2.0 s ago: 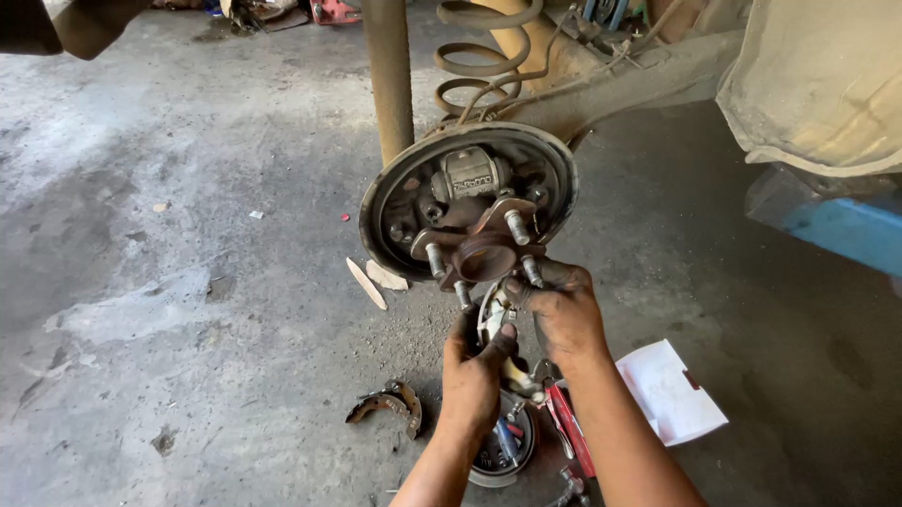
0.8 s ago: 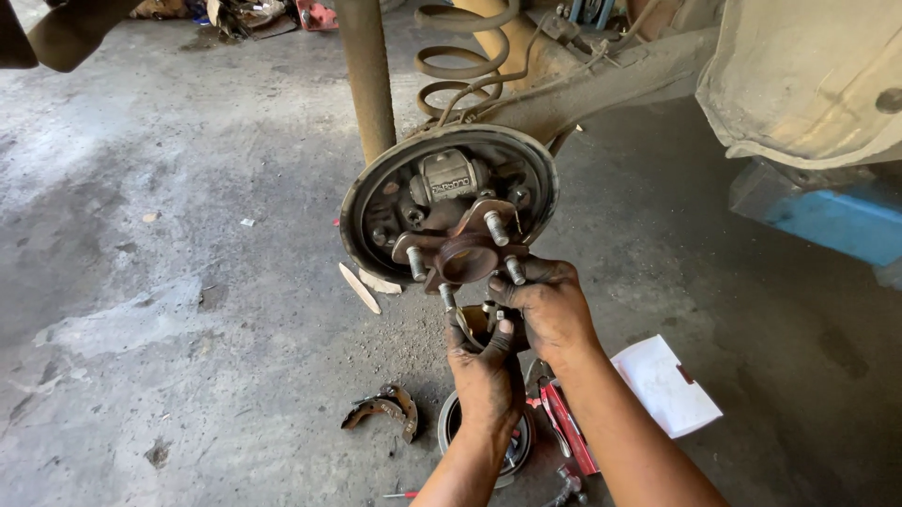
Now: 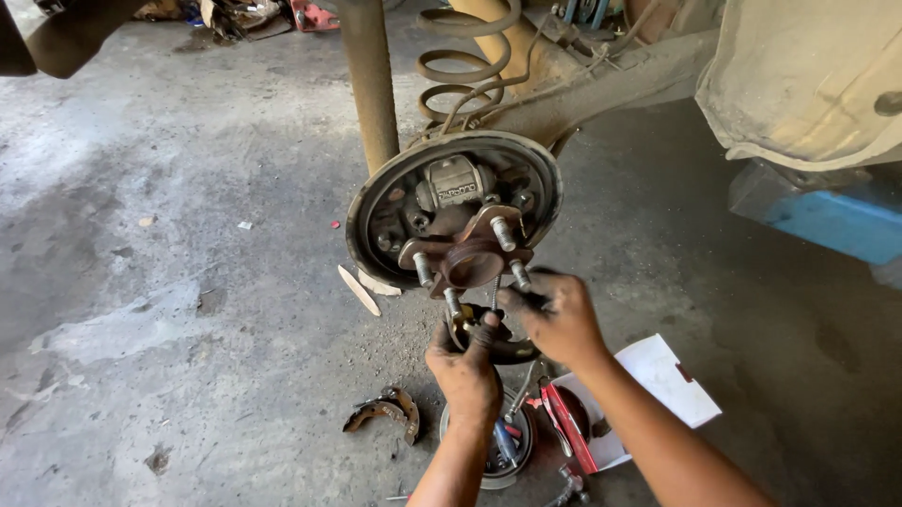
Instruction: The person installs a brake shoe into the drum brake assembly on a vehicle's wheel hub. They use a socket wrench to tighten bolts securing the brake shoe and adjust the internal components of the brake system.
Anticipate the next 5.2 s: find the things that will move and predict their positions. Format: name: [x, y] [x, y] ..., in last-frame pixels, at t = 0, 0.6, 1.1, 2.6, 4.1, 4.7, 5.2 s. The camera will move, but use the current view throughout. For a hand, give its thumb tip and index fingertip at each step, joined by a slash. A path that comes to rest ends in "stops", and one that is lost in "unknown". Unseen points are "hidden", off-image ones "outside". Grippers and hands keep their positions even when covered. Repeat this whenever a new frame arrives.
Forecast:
gold brake shoe with silver lever: [486, 338] [486, 332] [499, 325] [459, 329] [491, 330] [479, 330] [502, 355]
left hand: [491, 316]/[481, 327] [498, 315]/[480, 316] [511, 306]/[495, 316] [475, 308]/[447, 299] [488, 323]/[468, 301] [499, 319]/[461, 308] [495, 338]/[474, 319]
right hand: [502, 297]/[506, 300] [520, 299]/[500, 310] [538, 290]/[521, 292] [500, 310]/[473, 304] [520, 282]/[479, 285] [517, 284]/[486, 286] [524, 295]/[479, 294]

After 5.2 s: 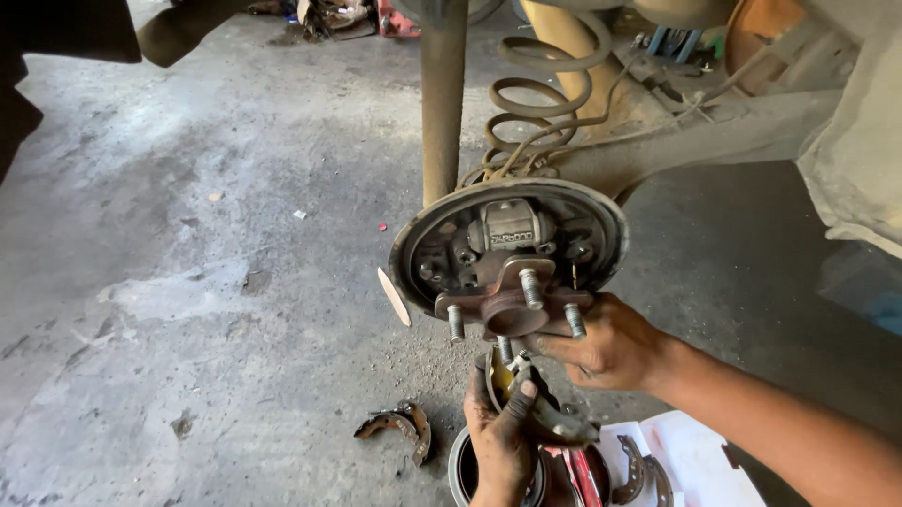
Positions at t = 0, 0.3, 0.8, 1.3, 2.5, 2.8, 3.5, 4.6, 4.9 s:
gold brake shoe with silver lever: [533, 404] [531, 412] [440, 378] [422, 346] [427, 273] [424, 264] [423, 261] [429, 257] [430, 251]
left hand: [529, 384]/[508, 358] [519, 378]/[504, 345] [449, 385]/[450, 343] [418, 329]/[419, 332] [395, 296]/[395, 281] [410, 295]/[387, 264] [412, 278]/[397, 264] [428, 288]/[415, 258] [425, 286]/[413, 256]
right hand: [567, 345]/[519, 336] [592, 478]/[562, 404] [424, 437]/[454, 346] [509, 346]/[501, 332] [490, 343]/[496, 328] [490, 345]/[493, 332] [497, 352]/[491, 325] [462, 315]/[473, 303] [466, 317]/[473, 316]

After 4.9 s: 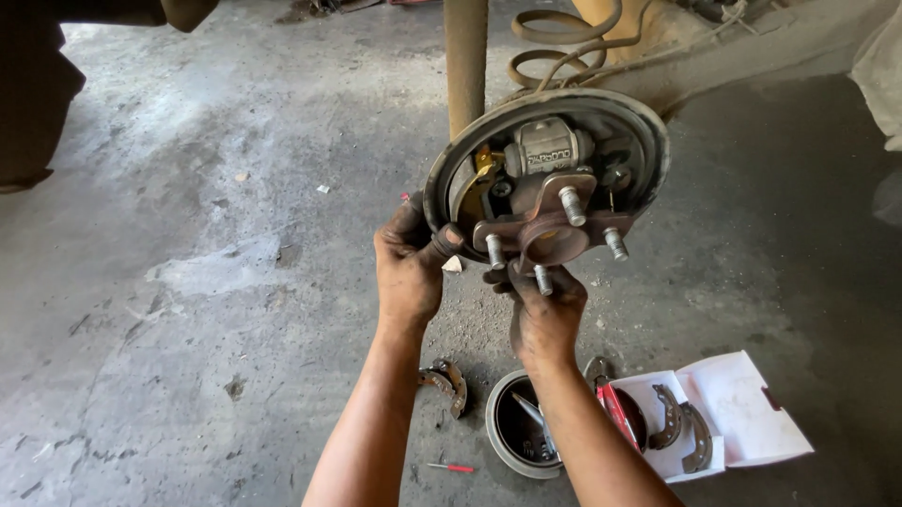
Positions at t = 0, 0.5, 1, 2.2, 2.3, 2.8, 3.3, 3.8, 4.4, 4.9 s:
left hand: [467, 228]/[453, 200] [473, 228]/[458, 190] [462, 233]/[445, 182] [465, 216]/[457, 176] [461, 217]/[454, 167] [458, 223]/[455, 182] [458, 228]/[456, 208] [441, 231]/[444, 221] [450, 230]/[435, 230] [465, 227]/[455, 232]
right hand: [506, 264]/[513, 263] [579, 270]/[573, 296] [542, 423]/[529, 417] unknown

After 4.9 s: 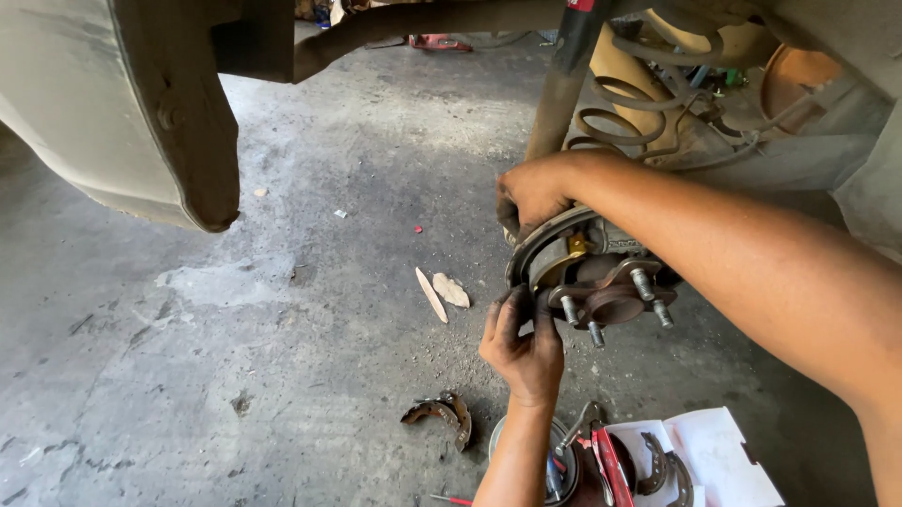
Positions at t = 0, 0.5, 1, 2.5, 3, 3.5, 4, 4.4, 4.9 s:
gold brake shoe with silver lever: [554, 266] [565, 270] [557, 270] [572, 264] stops
left hand: [541, 290]/[533, 294] [538, 291]/[535, 296] [540, 294]/[532, 300] [548, 292]/[536, 296] [556, 293]/[538, 287] [554, 295]/[536, 288] [556, 297]/[538, 292] [552, 287]/[533, 284] [560, 291]/[541, 287]
right hand: [516, 241]/[519, 236] [514, 243]/[519, 236] [515, 230]/[516, 224] [516, 245]/[518, 236] [517, 245]/[521, 238] [516, 244]/[522, 236] [521, 248]/[526, 242] [523, 248]/[530, 247] [536, 178]/[535, 163]

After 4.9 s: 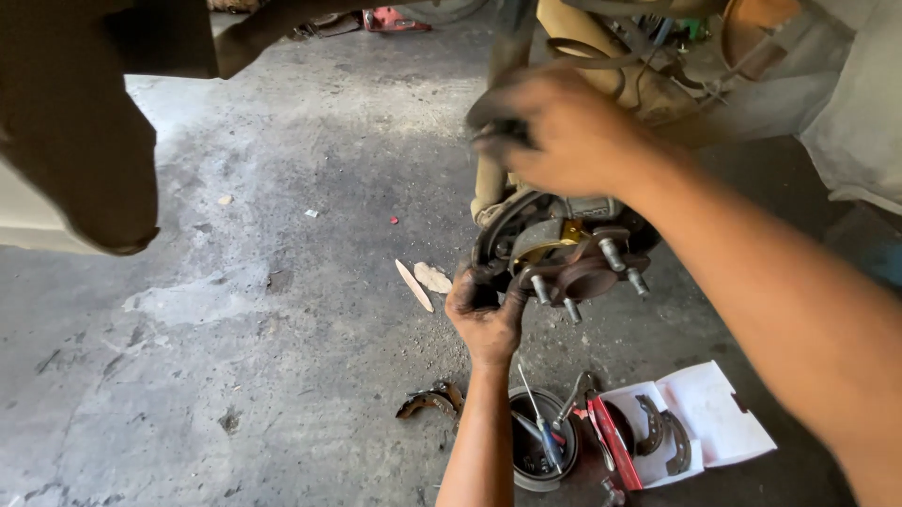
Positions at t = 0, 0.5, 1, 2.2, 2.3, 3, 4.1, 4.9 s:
gold brake shoe with silver lever: [538, 241] [538, 240] [530, 241] [522, 231] [520, 229] [507, 257] [515, 239] [512, 237]
left hand: [527, 271]/[507, 269] [527, 273]/[489, 272] [526, 279]/[499, 245] [503, 277]/[498, 247] [500, 278]/[493, 244] [492, 262]/[486, 245] [512, 258]/[501, 248] [496, 287]/[498, 244]
right hand: [482, 156]/[481, 140] [546, 319]/[544, 324] [528, 285]/[526, 295] [524, 278]/[511, 301] [525, 278]/[510, 303] [523, 287]/[510, 309] [529, 286]/[506, 306] [522, 282]/[504, 297]

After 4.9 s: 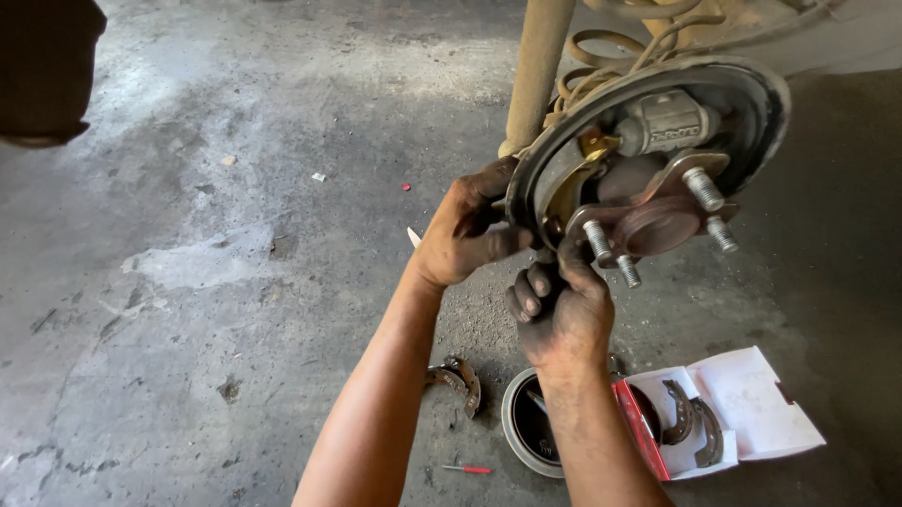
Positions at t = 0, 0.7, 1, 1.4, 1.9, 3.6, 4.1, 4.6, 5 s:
gold brake shoe with silver lever: [564, 183] [566, 179] [566, 177] [557, 175] [559, 170] [576, 177] [559, 184] [567, 176] [578, 170]
left hand: [546, 245]/[549, 189] [559, 239]/[546, 195] [568, 236]/[554, 196] [562, 234]/[541, 202] [556, 232]/[531, 192] [568, 232]/[536, 207] [564, 226]/[539, 200] [573, 225]/[553, 189] [572, 230]/[557, 189]
right hand: [570, 244]/[547, 262] [581, 241]/[553, 259] [576, 236]/[550, 256] [568, 242]/[546, 267] [572, 238]/[550, 257] [562, 439]/[553, 445] unknown

